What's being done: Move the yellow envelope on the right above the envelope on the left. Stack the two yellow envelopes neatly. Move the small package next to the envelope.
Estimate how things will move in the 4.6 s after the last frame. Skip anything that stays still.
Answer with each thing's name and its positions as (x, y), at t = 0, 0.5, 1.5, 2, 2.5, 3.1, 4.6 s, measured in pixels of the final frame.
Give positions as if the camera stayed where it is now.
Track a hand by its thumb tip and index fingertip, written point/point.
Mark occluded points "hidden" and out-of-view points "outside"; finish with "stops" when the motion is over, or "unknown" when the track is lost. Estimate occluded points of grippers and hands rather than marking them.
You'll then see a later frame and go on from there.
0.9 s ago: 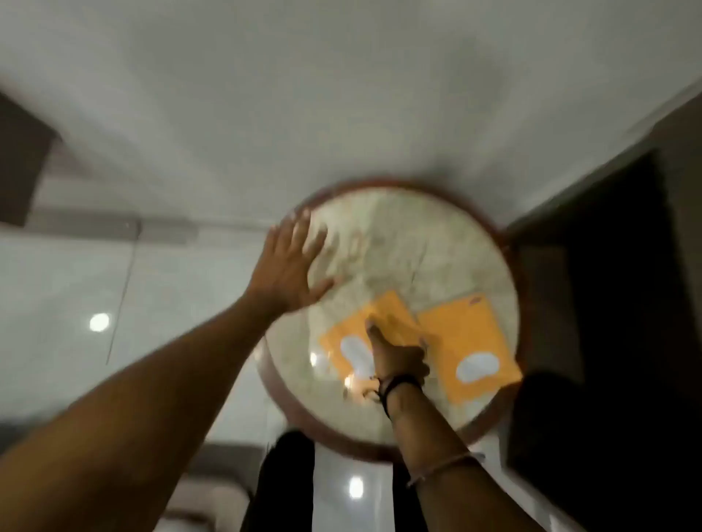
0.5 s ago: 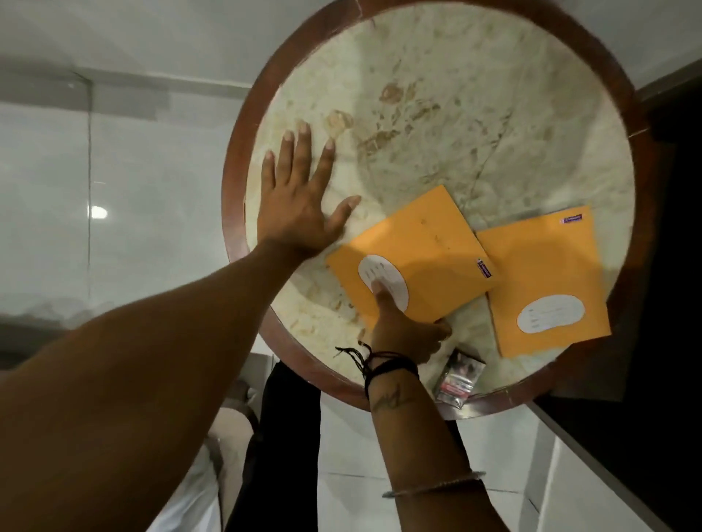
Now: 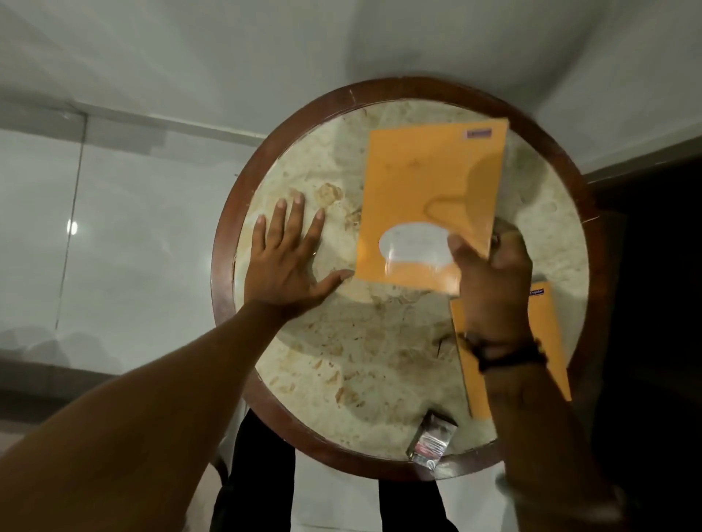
yellow envelope with white label: (431, 205) (419, 178) (419, 178) (431, 192) (448, 213) hidden hidden
yellow envelope with white label: (512, 349) (512, 349) (459, 198) (418, 183) (448, 234) (517, 194) (519, 192)
small dark cigarette pack: (432, 440) (432, 440) (432, 440) (432, 440) (432, 440) (432, 440) (413, 147)
left hand: (346, 267)/(315, 208) (343, 268)/(311, 208) (344, 267)/(312, 207) (373, 221)/(338, 195) (415, 232)/(384, 197) (488, 195)/(458, 202) (352, 287)/(317, 230)
right hand: (453, 230)/(466, 216) (465, 250)/(513, 239) (494, 181)/(493, 171) (447, 165)/(470, 173) (462, 236)/(511, 208) (532, 198)/(536, 208) (389, 150)/(445, 121)

